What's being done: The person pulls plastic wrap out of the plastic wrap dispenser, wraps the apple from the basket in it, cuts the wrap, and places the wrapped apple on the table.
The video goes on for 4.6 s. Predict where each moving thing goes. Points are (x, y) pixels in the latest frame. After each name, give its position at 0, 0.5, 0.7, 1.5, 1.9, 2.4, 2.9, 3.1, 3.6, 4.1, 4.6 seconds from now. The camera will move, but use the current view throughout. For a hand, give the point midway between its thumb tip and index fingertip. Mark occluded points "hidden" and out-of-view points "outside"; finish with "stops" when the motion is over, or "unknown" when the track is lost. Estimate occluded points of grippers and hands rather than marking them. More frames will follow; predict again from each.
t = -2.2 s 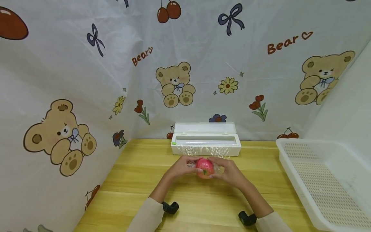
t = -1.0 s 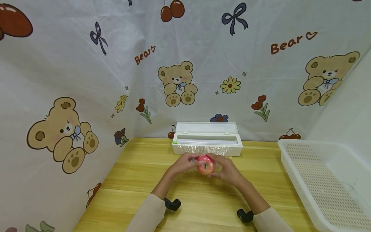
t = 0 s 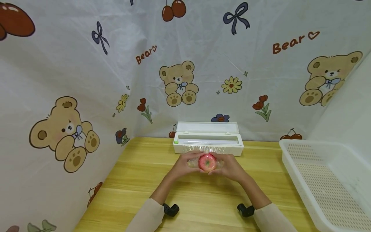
left hand: (206, 163) (208, 163) (208, 162) (207, 159) (208, 159) (207, 160) (206, 160) (206, 161) (207, 161) (207, 161) (188, 146)

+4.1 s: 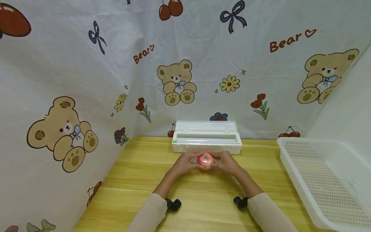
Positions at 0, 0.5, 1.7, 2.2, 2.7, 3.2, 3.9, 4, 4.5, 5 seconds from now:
left hand: (206, 160) (186, 145) (181, 140) stops
right hand: (210, 162) (211, 162) (211, 162) (211, 162) (211, 161) (211, 160) (210, 153) (209, 151) (195, 143) (184, 141)

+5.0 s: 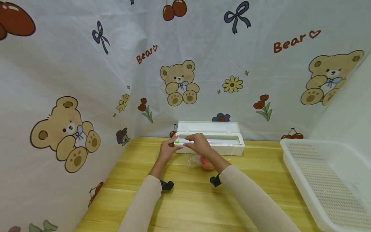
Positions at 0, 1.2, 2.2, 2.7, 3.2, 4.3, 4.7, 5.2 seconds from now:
green slide cutter: (177, 142) (177, 142) (184, 142) (192, 143) (203, 143) (219, 143) (221, 143) (226, 144)
right hand: (186, 142) (180, 142) (186, 142) (195, 143) (206, 143) (222, 144) (225, 143) (229, 143)

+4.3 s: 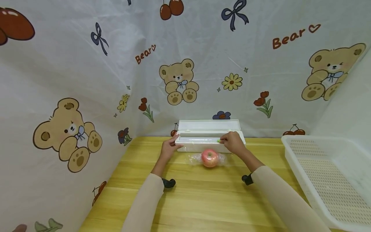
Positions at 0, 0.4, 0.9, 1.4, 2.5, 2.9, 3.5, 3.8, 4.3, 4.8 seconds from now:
green slide cutter: (219, 141) (221, 141) (226, 141) (226, 141) (227, 141) (232, 141) (235, 141) (236, 141) (238, 141) (241, 140)
right hand: (222, 142) (225, 141) (230, 141) (230, 141) (232, 141) (236, 141) (239, 141) (240, 141) (244, 139) (246, 140)

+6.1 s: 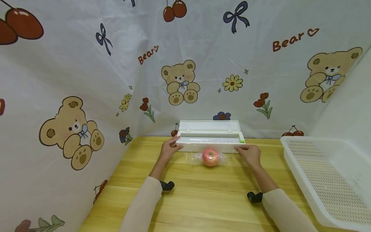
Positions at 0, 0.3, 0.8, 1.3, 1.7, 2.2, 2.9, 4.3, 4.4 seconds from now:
left hand: (183, 141) (184, 142) (185, 144) (184, 148) (185, 149) (184, 152) (184, 157) (206, 149) (207, 149)
right hand: (240, 148) (239, 147) (238, 148) (238, 150) (240, 153) (241, 157) (242, 160) (224, 149) (222, 149)

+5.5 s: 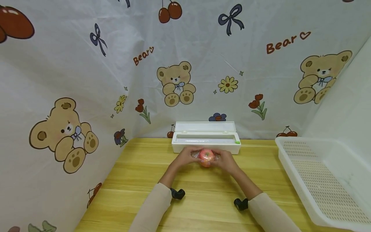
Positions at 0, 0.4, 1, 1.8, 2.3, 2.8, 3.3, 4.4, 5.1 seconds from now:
left hand: (207, 155) (207, 155) (206, 156) (208, 154) (208, 153) (209, 153) (208, 150) (206, 146) (204, 144)

